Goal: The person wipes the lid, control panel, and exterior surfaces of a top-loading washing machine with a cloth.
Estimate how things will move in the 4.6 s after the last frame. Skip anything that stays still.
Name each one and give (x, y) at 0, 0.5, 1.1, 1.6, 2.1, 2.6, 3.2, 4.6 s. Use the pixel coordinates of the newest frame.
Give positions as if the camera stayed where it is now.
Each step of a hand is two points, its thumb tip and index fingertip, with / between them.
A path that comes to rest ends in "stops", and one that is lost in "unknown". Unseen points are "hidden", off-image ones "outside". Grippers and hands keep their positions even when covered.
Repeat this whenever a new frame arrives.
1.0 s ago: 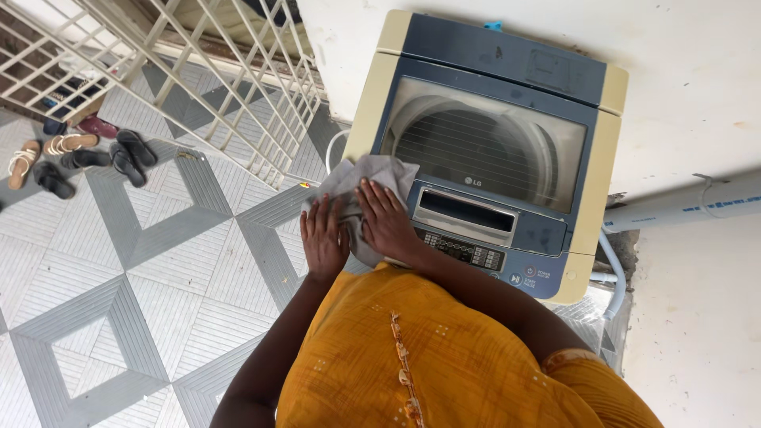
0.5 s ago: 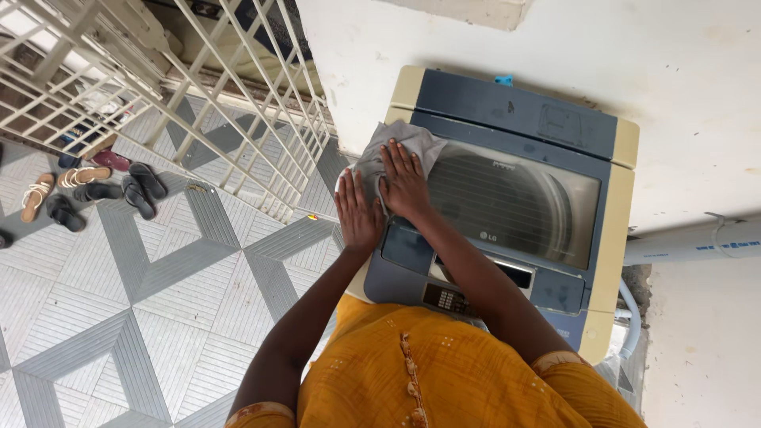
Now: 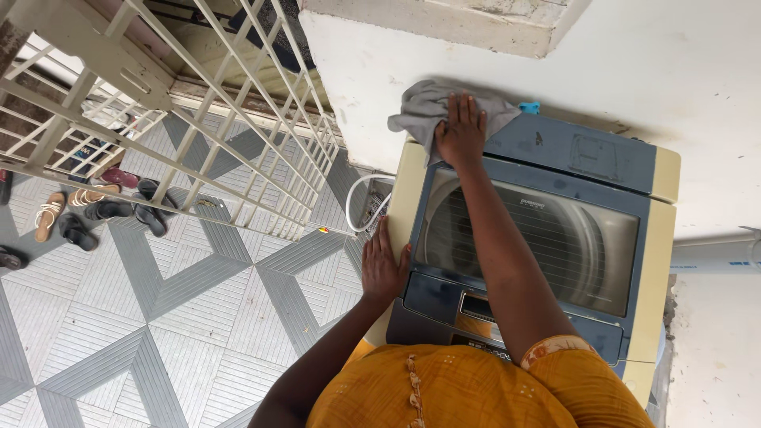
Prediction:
grey cloth: (449, 114) (614, 152) (648, 255) (617, 368) (545, 344) (597, 293) (419, 245) (430, 308)
left hand: (407, 244)/(380, 218) (409, 254)/(384, 226) (416, 253)/(390, 224) (416, 254)/(395, 227) (414, 266)/(397, 240) (413, 270)/(396, 243) (403, 272)/(385, 240) (414, 268)/(398, 239)
right hand: (444, 123)/(454, 94) (615, 167)/(640, 144) (646, 295)/(674, 269) (597, 412)/(605, 390) (533, 346)/(567, 328) (613, 299)/(657, 290) (413, 248)/(409, 216) (429, 334)/(424, 307)

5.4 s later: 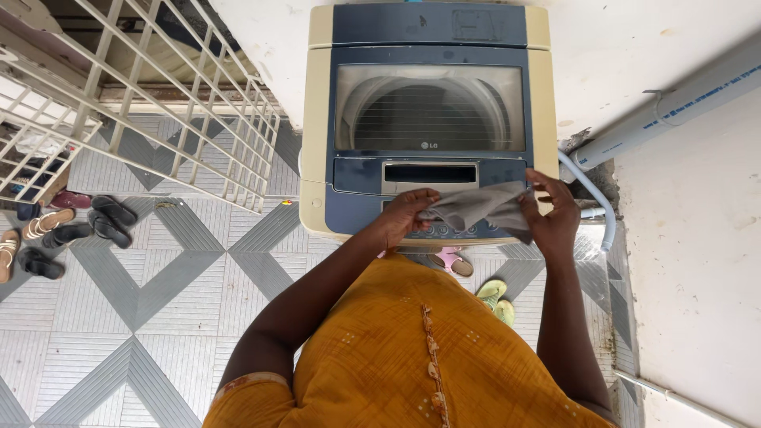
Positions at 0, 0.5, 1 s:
grey cloth: (482, 209) (407, 188) (339, 214)
left hand: (434, 201)/(441, 203) (389, 199)/(390, 176) (316, 232)/(320, 221)
right hand: (522, 196)/(523, 174) (415, 200)/(420, 173) (363, 228)/(361, 195)

